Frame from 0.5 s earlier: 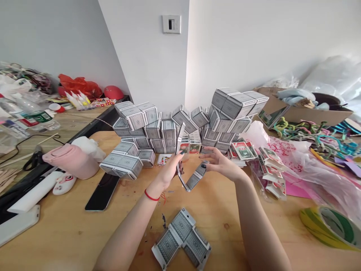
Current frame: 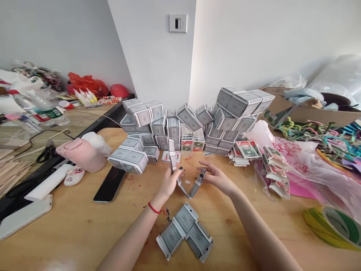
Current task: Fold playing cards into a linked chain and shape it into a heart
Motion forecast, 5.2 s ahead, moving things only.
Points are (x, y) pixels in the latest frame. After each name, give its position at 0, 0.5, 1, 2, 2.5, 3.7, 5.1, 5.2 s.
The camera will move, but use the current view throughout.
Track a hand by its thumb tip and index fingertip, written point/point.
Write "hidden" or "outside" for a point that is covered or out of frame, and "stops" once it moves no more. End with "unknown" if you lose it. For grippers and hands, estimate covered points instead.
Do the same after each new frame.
linked chain of folded gray playing cards: (189, 190) (189, 201) (187, 203) (190, 197) (187, 201) (188, 206) (195, 188) (194, 193)
left hand: (181, 170)/(182, 166) (183, 179)/(185, 172) (182, 176)/(180, 179) (180, 172)/(178, 178) (190, 168)/(189, 172) (187, 167)/(192, 164) (173, 164)/(179, 170) (173, 164)/(179, 166)
right hand: (202, 174)/(199, 163) (184, 171)/(180, 166) (185, 169)/(185, 168) (188, 173)/(188, 174) (196, 168)/(197, 169) (195, 171)/(193, 170) (215, 180)/(222, 172) (211, 179)/(218, 168)

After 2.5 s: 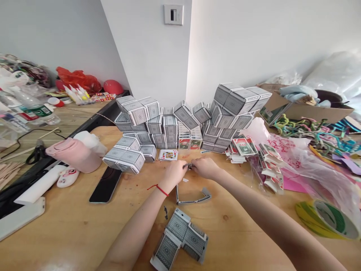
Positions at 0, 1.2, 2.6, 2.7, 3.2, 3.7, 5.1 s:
linked chain of folded gray playing cards: (185, 199) (186, 203) (192, 186) (192, 191) (190, 190) (188, 189) (186, 190)
left hand: (188, 167)/(187, 170) (185, 166)/(190, 162) (170, 162)/(176, 169) (171, 163)/(177, 165) (173, 163)/(180, 164) (167, 163)/(176, 166) (166, 159)/(172, 158)
right hand: (194, 167)/(195, 167) (192, 170)/(191, 168) (213, 178)/(219, 169) (208, 176)/(215, 166) (201, 174)/(198, 166) (202, 175)/(200, 170) (203, 172)/(200, 167)

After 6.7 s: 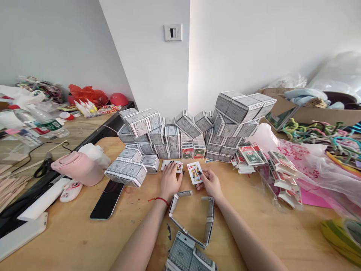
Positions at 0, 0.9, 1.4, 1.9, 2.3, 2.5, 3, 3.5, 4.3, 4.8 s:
black jack playing card: (195, 172) (196, 173) (199, 184) (201, 181) stops
queen of hearts playing card: (177, 166) (185, 169) (193, 176) (193, 178) (194, 181) stops
left hand: (181, 174)/(179, 164) (185, 179)/(189, 177) (184, 180)/(184, 175) (189, 182)/(187, 178) (189, 183)/(188, 184) (187, 181)/(183, 186) (187, 180)/(183, 186) (186, 180)/(184, 187) (188, 183)/(192, 182) (191, 181)/(190, 183)
right hand: (200, 172)/(201, 172) (201, 177)/(198, 177) (203, 177)/(202, 182) (203, 178)/(201, 184) (202, 179)/(200, 179) (201, 180)/(198, 180) (200, 181)/(197, 182) (200, 182)/(196, 181) (201, 182)/(198, 182) (199, 183)/(199, 188)

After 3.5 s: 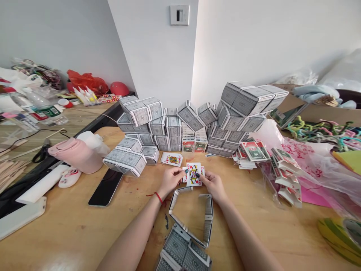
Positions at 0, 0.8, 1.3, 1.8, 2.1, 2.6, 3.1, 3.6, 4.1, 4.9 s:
left hand: (186, 172)/(183, 179) (188, 175)/(191, 175) (191, 174)/(190, 176) (187, 171)/(185, 178) (186, 170)/(185, 181) (186, 171)/(183, 182) (185, 172)/(184, 182) (186, 171)/(184, 181) (188, 174)/(186, 180) (190, 175)/(190, 178)
right hand: (199, 176)/(195, 175) (200, 175)/(197, 175) (199, 177)/(199, 181) (196, 178)/(193, 180) (196, 178)/(192, 177) (198, 180)/(193, 179) (199, 177)/(193, 177) (199, 178)/(195, 179) (198, 176)/(196, 179) (197, 176)/(193, 173)

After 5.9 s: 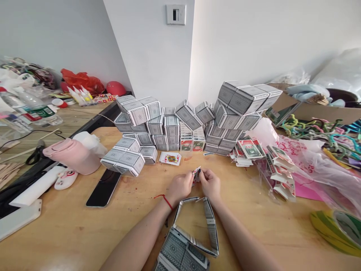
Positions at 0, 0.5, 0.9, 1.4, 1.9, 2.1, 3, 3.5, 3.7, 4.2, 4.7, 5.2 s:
queen of hearts playing card: (196, 175) (190, 172) (190, 172) (192, 174) (188, 176) (188, 176) (193, 175) (192, 177) (192, 177) (191, 180) (188, 182) (187, 176)
left hand: (192, 178)/(191, 180) (186, 174)/(187, 175) (188, 174)/(189, 175) (189, 175)/(190, 181) (195, 176)/(195, 173) (195, 174)/(197, 172) (188, 172)/(191, 167) (188, 172)/(189, 171) (189, 172)/(189, 171) (185, 172)/(188, 172) (185, 173)/(189, 172) (187, 168)/(189, 169)
right hand: (199, 171)/(197, 171) (194, 175)/(192, 176) (197, 174)/(194, 174) (198, 176)/(198, 177) (193, 179)/(196, 181) (192, 179)/(195, 180) (197, 175)/(198, 168) (198, 171)/(199, 170) (198, 172)/(199, 170) (197, 174)/(195, 173) (197, 173)/(194, 176) (193, 174)/(193, 176)

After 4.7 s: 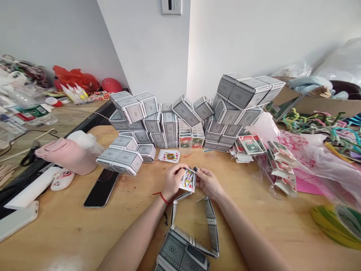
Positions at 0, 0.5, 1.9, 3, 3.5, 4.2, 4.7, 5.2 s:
queen of hearts playing card: (188, 180) (186, 174) (190, 169) (191, 173) (190, 172) (190, 178) (189, 180) (186, 175)
right hand: (197, 170)/(194, 173) (193, 172)/(193, 174) (198, 168)/(197, 164) (196, 169)/(195, 170) (196, 170)/(196, 167) (194, 172)/(193, 172) (193, 174)/(191, 175) (192, 173)/(189, 174)

